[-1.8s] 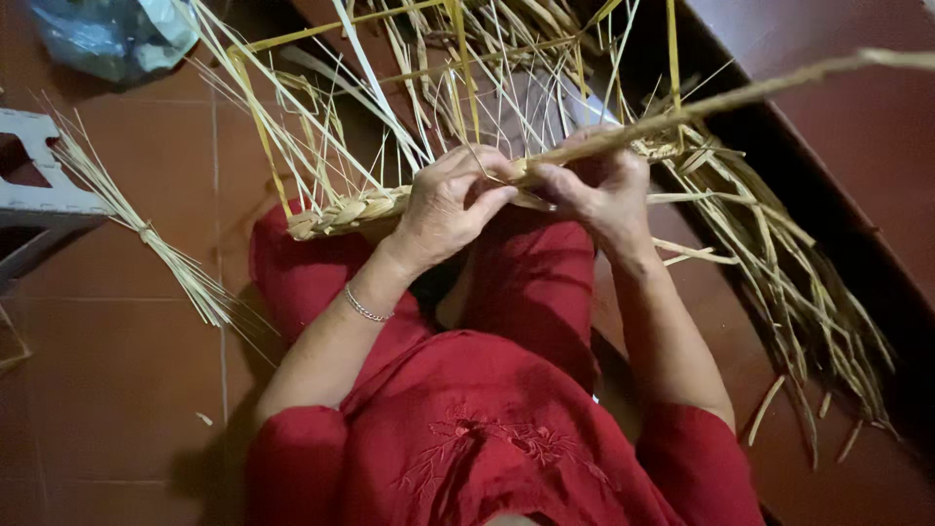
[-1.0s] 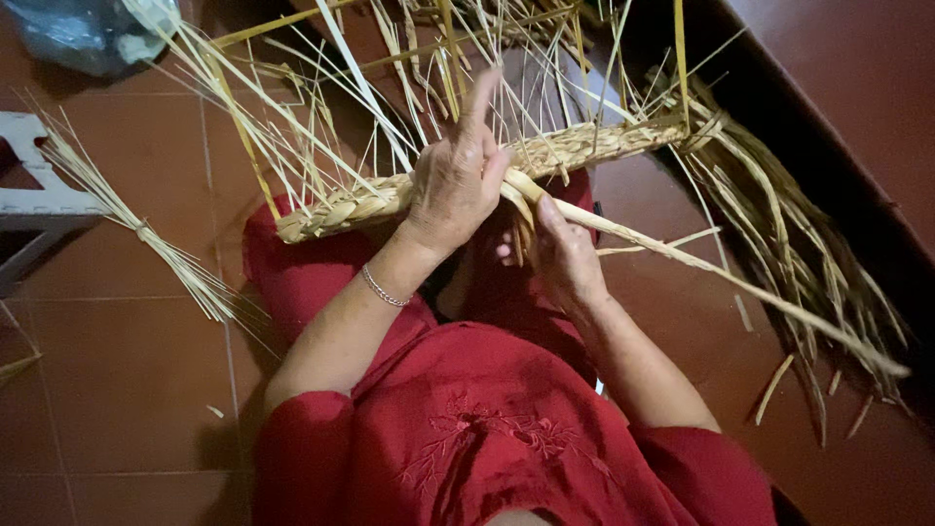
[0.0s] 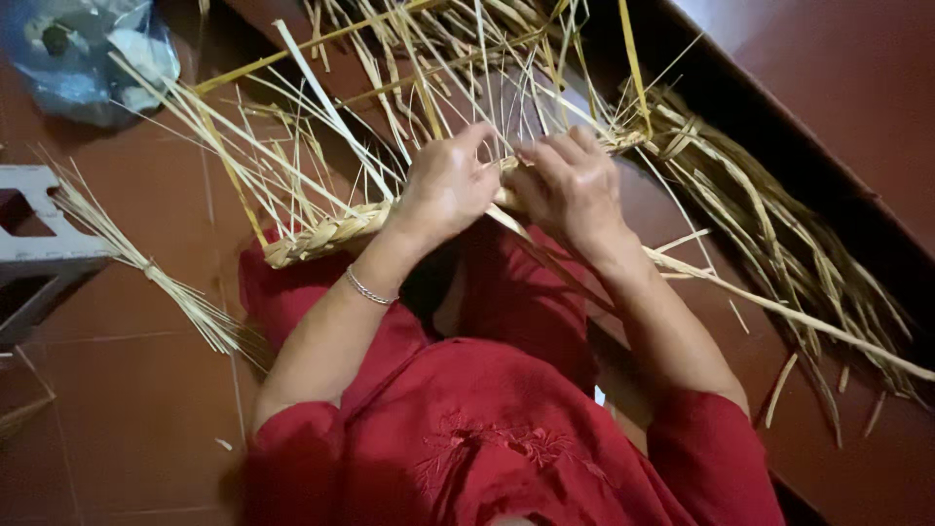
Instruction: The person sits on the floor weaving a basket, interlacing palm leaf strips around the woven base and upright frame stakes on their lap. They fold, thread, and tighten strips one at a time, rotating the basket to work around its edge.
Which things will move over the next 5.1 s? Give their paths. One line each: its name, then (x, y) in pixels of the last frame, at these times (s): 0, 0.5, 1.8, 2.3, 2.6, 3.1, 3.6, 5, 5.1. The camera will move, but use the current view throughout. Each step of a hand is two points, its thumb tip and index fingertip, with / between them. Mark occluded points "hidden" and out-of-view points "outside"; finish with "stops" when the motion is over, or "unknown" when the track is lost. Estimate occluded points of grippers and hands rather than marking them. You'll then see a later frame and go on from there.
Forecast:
long dried palm leaf strip: (716, 281) (720, 278) (777, 276) (769, 261) (747, 260) (719, 266) (661, 263) (716, 260) (714, 260)
left hand: (491, 165)/(492, 133) (522, 170)/(512, 161) (529, 206)/(515, 176) (500, 188)/(496, 180) (502, 206)/(501, 194) (502, 165)/(491, 163) (499, 167)/(456, 87) (497, 171)/(495, 158) (495, 167)/(495, 157)
right hand: (521, 166)/(532, 149) (538, 122)/(559, 100) (570, 174)/(572, 171) (550, 179)/(557, 158) (525, 185)/(551, 171) (545, 182)/(562, 192) (594, 230)/(590, 216) (594, 106)/(605, 97) (595, 97)/(598, 95)

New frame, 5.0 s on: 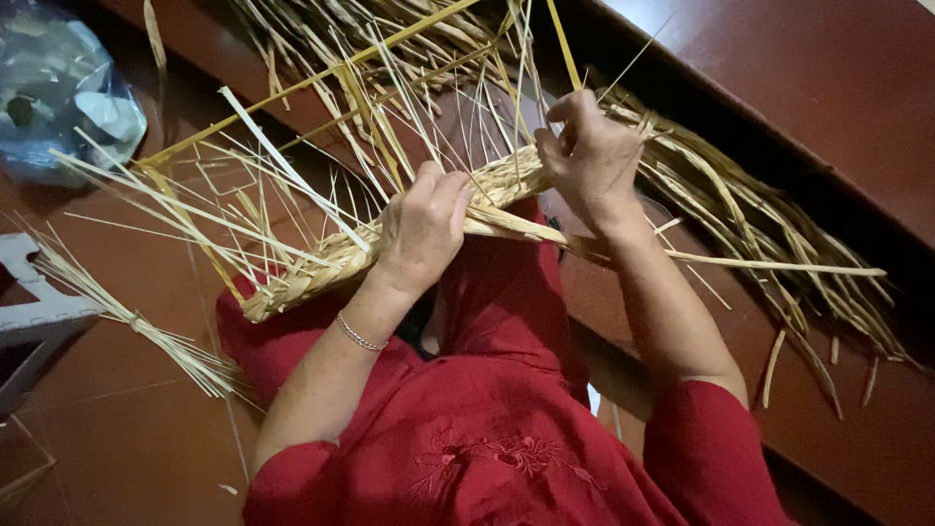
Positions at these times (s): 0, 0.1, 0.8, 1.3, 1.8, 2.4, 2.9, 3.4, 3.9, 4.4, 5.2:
long dried palm leaf strip: (679, 256) (677, 256) (647, 242) (650, 299) (500, 194) (534, 212) (613, 167) (693, 227) (586, 248) (597, 237) (489, 103)
left hand: (466, 195)/(463, 183) (464, 191)/(463, 182) (469, 192)/(473, 178) (471, 248)/(475, 187) (464, 199)/(458, 180) (484, 172)/(478, 173) (491, 201)/(483, 188) (488, 177)/(480, 185) (491, 174)/(476, 144) (483, 190)/(500, 163) (487, 180)/(477, 181)
right hand: (552, 122)/(561, 113) (552, 113)/(554, 112) (519, 241)/(517, 218) (555, 302)/(547, 252) (523, 209)/(509, 175) (496, 217)/(479, 208) (517, 171)/(524, 141) (522, 201)/(553, 208) (532, 207)/(542, 207) (544, 235)/(549, 217) (518, 203)/(522, 193)

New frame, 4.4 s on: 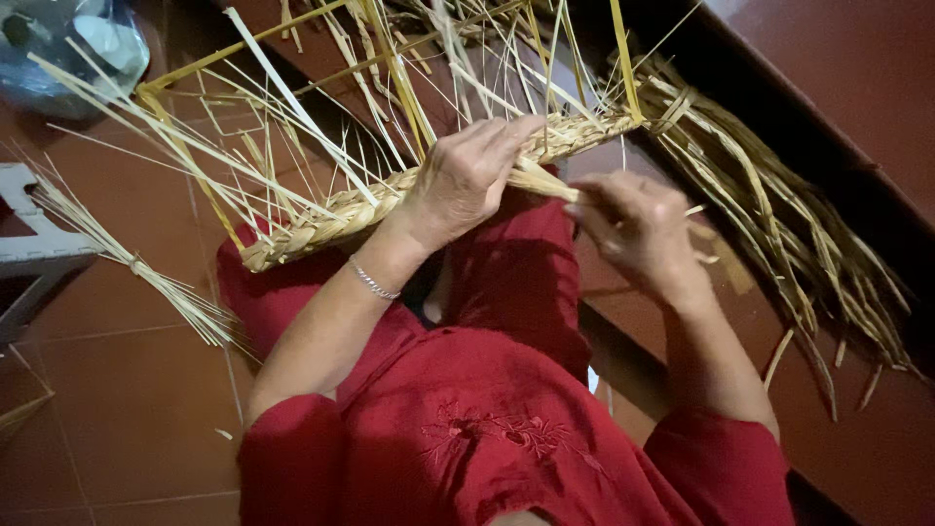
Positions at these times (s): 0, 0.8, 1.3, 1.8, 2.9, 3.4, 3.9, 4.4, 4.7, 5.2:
woven basket with upright frame stakes: (416, 143) (415, 140) (412, 131) (408, 135) (413, 162) (404, 163) (405, 159) (415, 157) (409, 149) (404, 146)
long dried palm leaf strip: (628, 212) (526, 52) (546, 36) (566, 45) hidden hidden hidden hidden hidden hidden
long dried palm leaf strip: hidden hidden hidden hidden hidden (774, 241) (779, 255) (865, 234) (721, 187) (685, 141)
left hand: (509, 151)/(531, 121) (514, 139)/(504, 140) (524, 147)/(520, 115) (515, 133)/(511, 131) (531, 150)/(527, 145) (511, 160)/(511, 152) (509, 160)/(507, 152) (522, 183)/(524, 180) (521, 194)/(524, 192) (527, 198)/(529, 195)
right hand: (569, 206)/(579, 186) (546, 168)/(552, 157) (538, 147)/(540, 129) (546, 164)/(545, 153) (575, 208)/(584, 216) (704, 151)/(720, 130) (753, 204)/(767, 193) (865, 276)/(891, 261) (599, 186)/(626, 173) (558, 162)/(595, 153)

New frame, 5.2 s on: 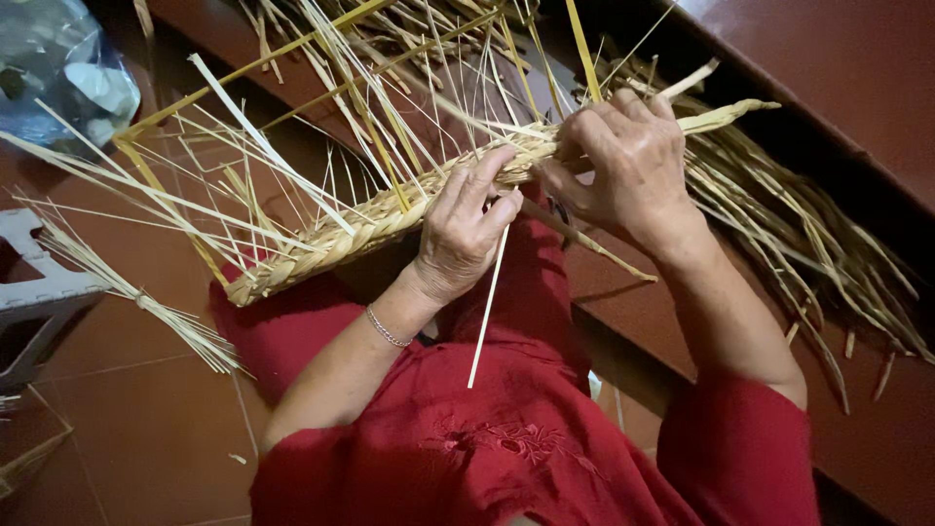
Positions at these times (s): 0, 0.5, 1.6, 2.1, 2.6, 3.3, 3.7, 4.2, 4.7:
long dried palm leaf strip: (657, 131) (642, 116) (637, 132) (637, 125) (650, 113) (674, 151) (682, 131) (694, 149) hidden
left hand: (509, 201)/(509, 198) (500, 201)/(499, 201) (519, 153)/(466, 58) (513, 147)/(510, 129) (528, 171)/(529, 158) (514, 162)/(504, 138) (534, 171)/(541, 154) (538, 176)/(526, 166) (538, 147)/(546, 143)
right hand: (536, 163)/(571, 151) (512, 169)/(554, 160) (537, 227)/(555, 221) (590, 174)/(602, 175) (567, 152)/(570, 151) (553, 146)/(552, 141) (556, 172)/(557, 158) (567, 153)/(601, 144) (571, 177)/(590, 178)

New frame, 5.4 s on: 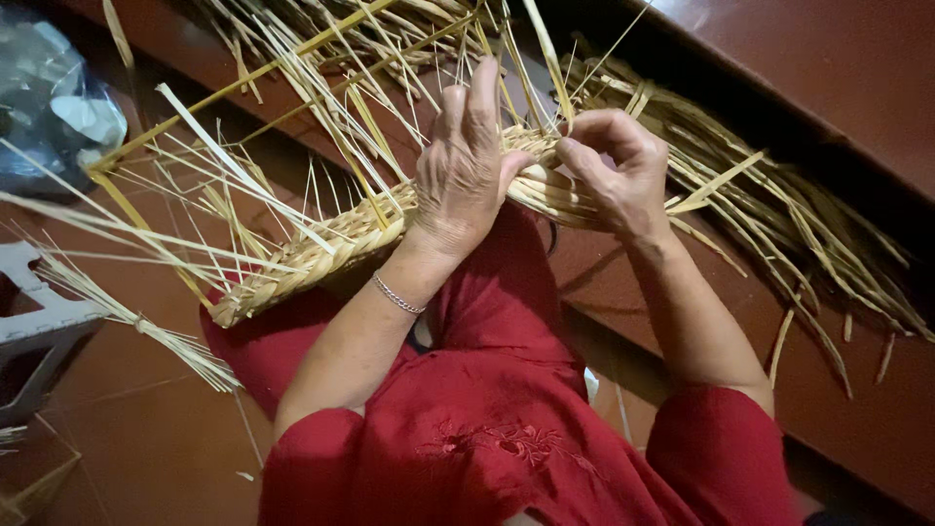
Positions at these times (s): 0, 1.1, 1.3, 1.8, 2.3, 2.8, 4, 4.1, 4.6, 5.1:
left hand: (528, 158)/(484, 75) (547, 148)/(547, 144) (528, 160)/(555, 143) (562, 178)/(554, 158) (530, 158)/(533, 131) (543, 162)/(529, 163) (544, 136)/(528, 126) (538, 134)/(528, 117) (572, 161)/(566, 142) (547, 138)/(533, 100)
right hand: (566, 144)/(569, 133) (567, 234)/(577, 198) (594, 206)/(604, 189) (585, 139)/(563, 113) (574, 119)/(576, 115) (548, 134)/(586, 130) (582, 142)/(584, 126) (583, 148)/(585, 129) (584, 145)/(596, 124) (578, 111)/(571, 92)

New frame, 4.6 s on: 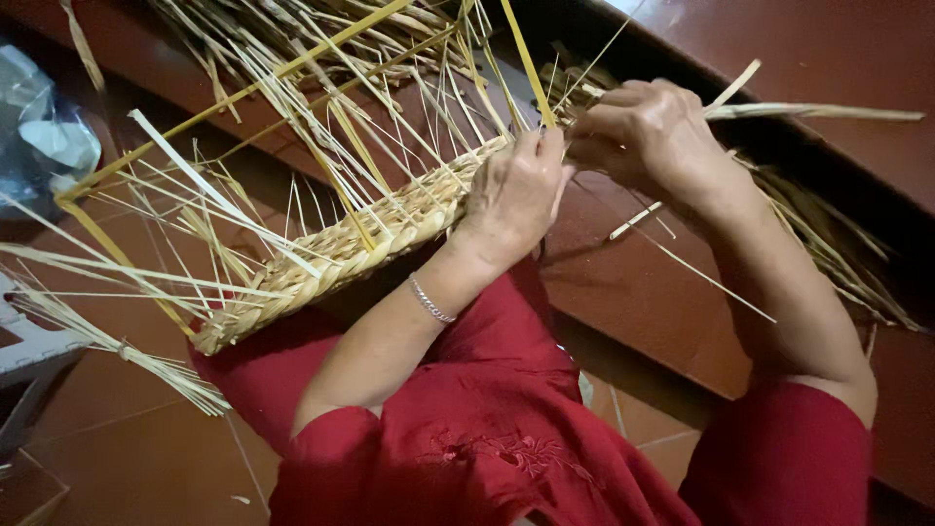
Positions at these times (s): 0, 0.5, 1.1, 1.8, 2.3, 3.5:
woven basket with upright frame stakes: (351, 197) (346, 190) (347, 193) (348, 198) (344, 185) (231, 313)
left hand: (557, 161)/(550, 143) (531, 140)/(516, 104) (532, 120)/(526, 137) (551, 109)/(532, 116) (562, 111)/(544, 136) (198, 398)/(210, 402)
right hand: (568, 145)/(578, 124) (560, 113)/(552, 95) (538, 91)/(521, 89) (637, 91)/(611, 114) (596, 77)/(570, 88) (333, 461)/(313, 455)

